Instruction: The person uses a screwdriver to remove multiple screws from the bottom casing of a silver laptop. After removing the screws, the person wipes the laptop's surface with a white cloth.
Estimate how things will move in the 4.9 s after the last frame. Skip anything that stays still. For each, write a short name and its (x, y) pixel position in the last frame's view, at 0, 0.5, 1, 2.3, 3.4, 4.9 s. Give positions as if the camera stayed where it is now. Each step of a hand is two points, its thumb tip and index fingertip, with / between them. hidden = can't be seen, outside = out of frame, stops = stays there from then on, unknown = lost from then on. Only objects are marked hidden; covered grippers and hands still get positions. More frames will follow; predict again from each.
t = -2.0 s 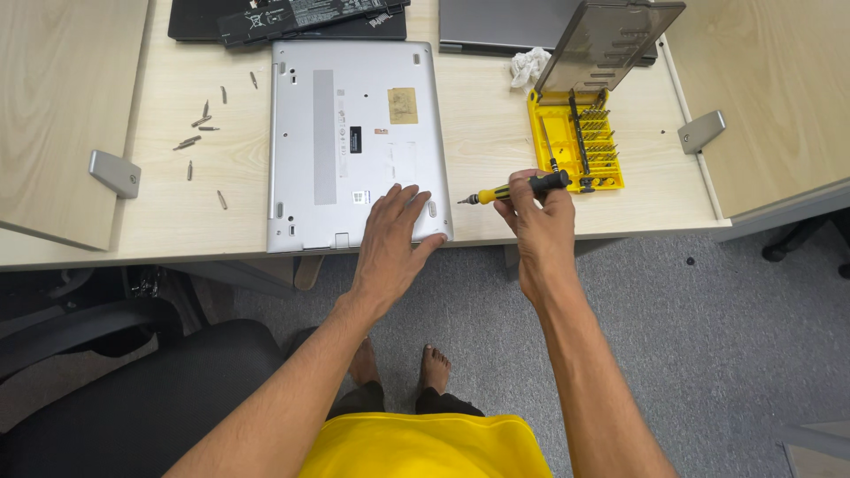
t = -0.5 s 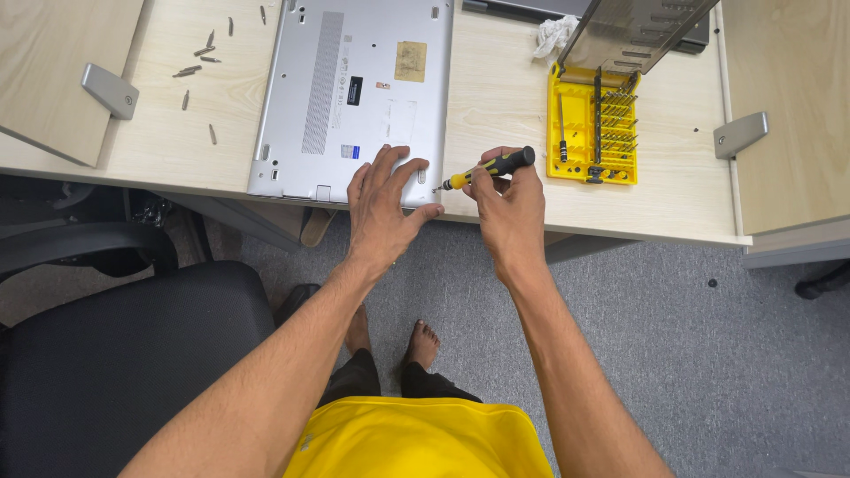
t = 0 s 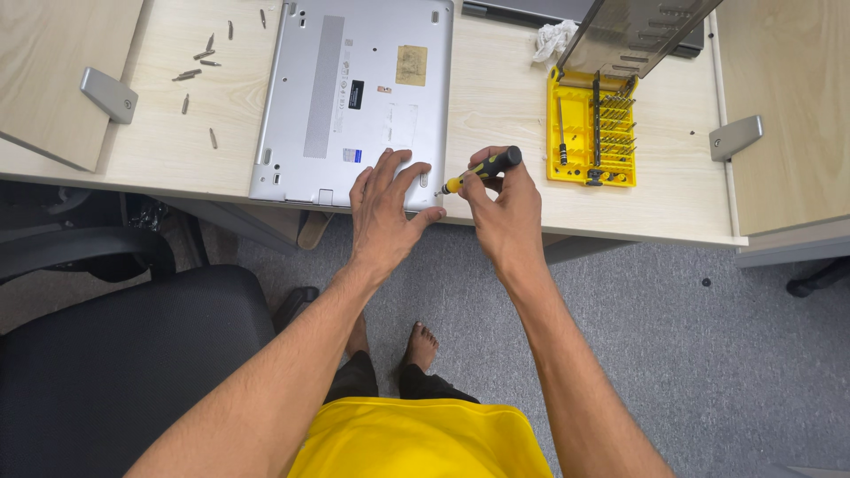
yellow and black screwdriver: (481, 171) (470, 180) (460, 173) (460, 183) (475, 175) (530, 133)
silver laptop: (355, 101) (355, 101) (355, 101) (355, 101) (355, 101) (339, 114)
left hand: (445, 216)/(427, 172) (449, 202)/(454, 185) (436, 193)/(450, 187) (443, 202)/(448, 182) (444, 197)/(454, 179) (278, 183)/(239, 200)
right hand: (471, 177)/(477, 165) (462, 187)/(467, 168) (472, 165)/(476, 129) (466, 168)/(486, 152) (491, 166)/(522, 138) (384, 171)/(429, 134)

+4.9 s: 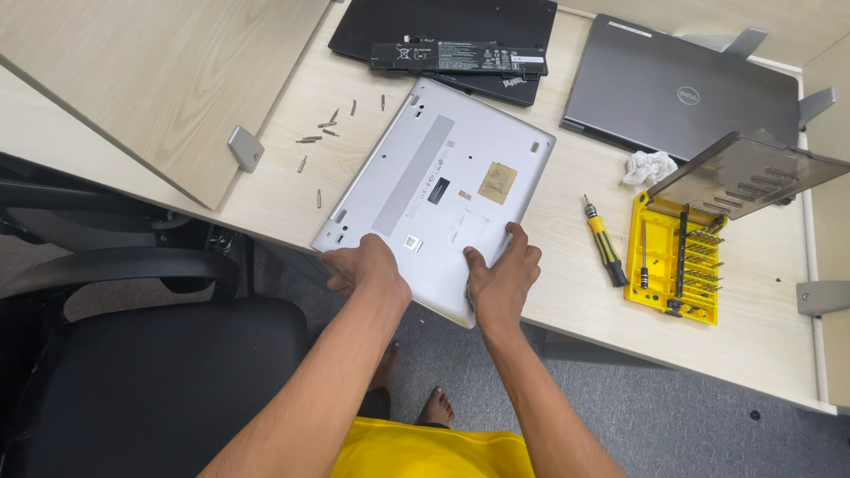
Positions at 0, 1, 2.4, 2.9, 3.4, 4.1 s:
yellow and black screwdriver: (604, 243) (604, 243) (585, 226) (529, 150) (474, 149) (468, 143)
silver laptop: (437, 197) (440, 204) (442, 170) stops
left hand: (373, 248)/(331, 253) (364, 175)/(318, 183) (445, 200)/(445, 189) (445, 198)/(443, 189) (440, 196)/(434, 181) (437, 191)/(430, 178)
right hand: (465, 253)/(512, 227) (539, 211)/(573, 205) (582, 245)/(598, 231) (532, 136)/(530, 139) (471, 131)/(471, 137) (462, 138)/(487, 108)

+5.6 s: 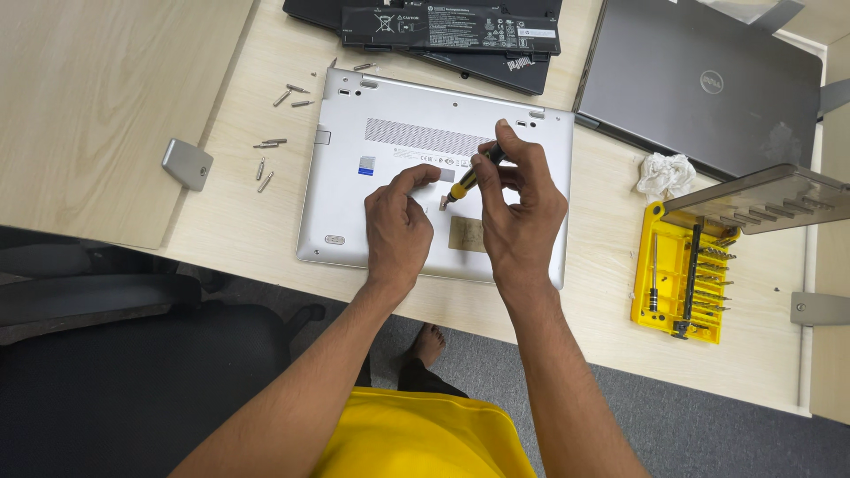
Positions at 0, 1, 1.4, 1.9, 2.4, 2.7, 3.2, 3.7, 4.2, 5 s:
right hand: (478, 162)/(493, 131) (486, 164)/(499, 123) (473, 161)/(498, 128) (473, 160)/(501, 135) (461, 166)/(476, 125) (464, 159)/(495, 124) (469, 169)/(492, 128) (484, 167)/(507, 133) (479, 161)/(494, 129) (481, 170)/(496, 126)

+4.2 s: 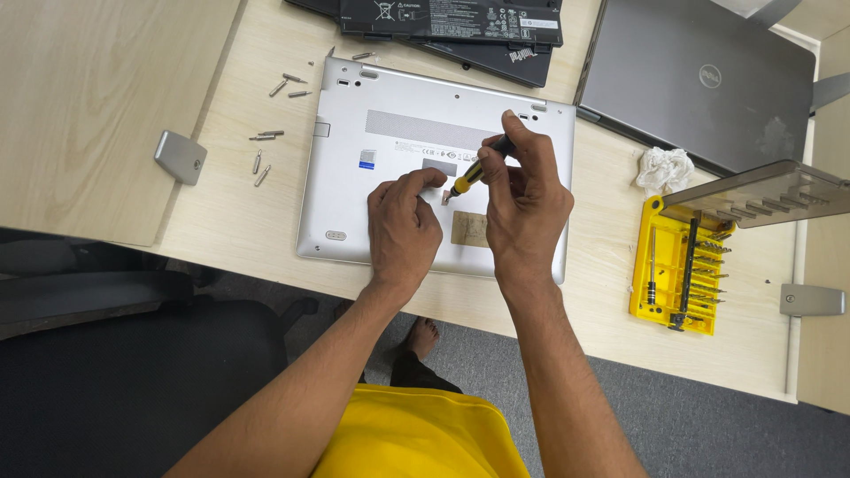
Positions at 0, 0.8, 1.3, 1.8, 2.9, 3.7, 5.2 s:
yellow and black screwdriver: (478, 169) (479, 164) (476, 168) (498, 172) (482, 167) stops
right hand: (483, 154)/(500, 121) (485, 163)/(502, 117) (472, 160)/(495, 121) (491, 156)/(527, 138) (494, 165)/(505, 126) stops

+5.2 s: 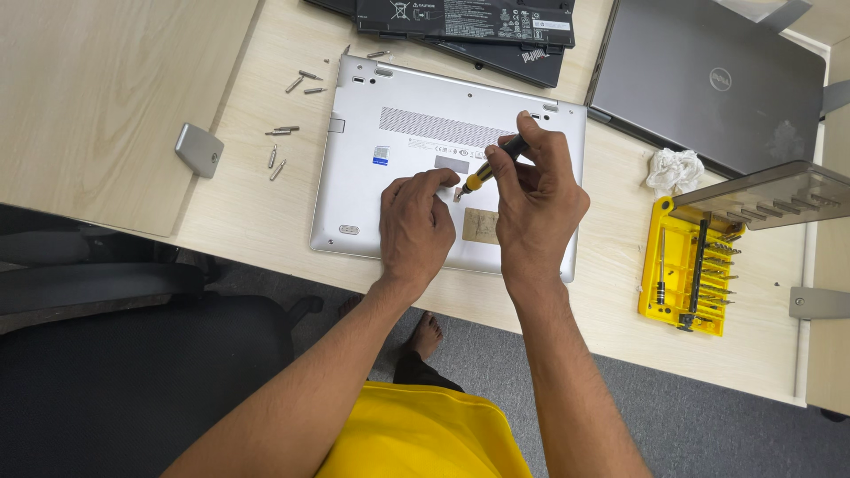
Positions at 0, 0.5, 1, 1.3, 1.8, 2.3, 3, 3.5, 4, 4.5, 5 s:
yellow and black screwdriver: (491, 166) (494, 165) (654, 217) (624, 224) (586, 210) stops
white cloth: (673, 171) (673, 171) (673, 171) (673, 171) (666, 164) (553, 164) (383, 171) (362, 119) (349, 82) (346, 113) (512, 127)
left hand: (433, 200)/(452, 180) (433, 202)/(453, 183) (480, 215)/(486, 195) (526, 229)/(531, 201) (523, 227)/(527, 197) (523, 223)/(531, 203) (338, 188)/(333, 144) (320, 180)/(314, 139) (312, 174)/(312, 142) (315, 171)/(316, 140) (319, 176)/(320, 144)
right hand: (491, 153)/(512, 125) (511, 150)/(516, 121) (665, 224)/(684, 238) (623, 244)/(640, 255) (648, 177)/(707, 150) (582, 168)/(580, 143) (361, 198)/(394, 154) (351, 131)/(371, 99) (353, 96)/(346, 61) (343, 132)/(350, 90) (523, 123)/(516, 114)

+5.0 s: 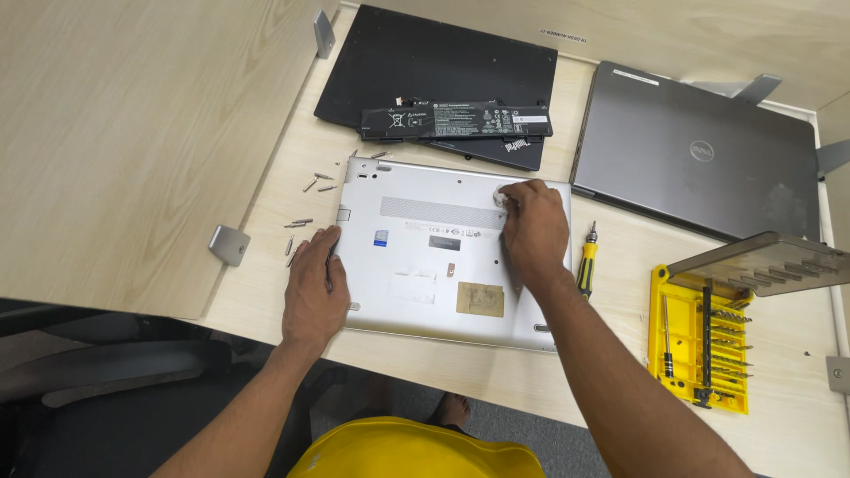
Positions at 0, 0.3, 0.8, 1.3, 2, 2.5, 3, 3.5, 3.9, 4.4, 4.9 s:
silver laptop: (452, 251) (452, 251) (452, 251) (435, 257) (424, 255) (428, 256) stops
white cloth: (505, 198) (464, 282) (481, 303) (528, 322) (537, 291) (518, 253) (538, 216) (554, 193) (517, 279) (508, 260) (564, 273)
left hand: (333, 260)/(334, 231) (333, 258)/(334, 229) (331, 258)/(332, 230) (331, 262)/(332, 237) (479, 288)/(481, 255) (476, 264)/(483, 245) (478, 249)/(472, 217) (477, 247)/(471, 214) (478, 250)/(472, 217) (479, 252)/(474, 219) (411, 245)/(403, 216)
right hand: (509, 198)/(502, 190) (474, 296)/(458, 277) (489, 316)/(476, 300) (519, 337)/(517, 319) (533, 315)/(527, 297) (518, 274)/(512, 257) (534, 230)/(533, 222) (553, 200)/(552, 196) (509, 298)/(512, 284) (502, 275)/(502, 266) (524, 293)/(540, 269)

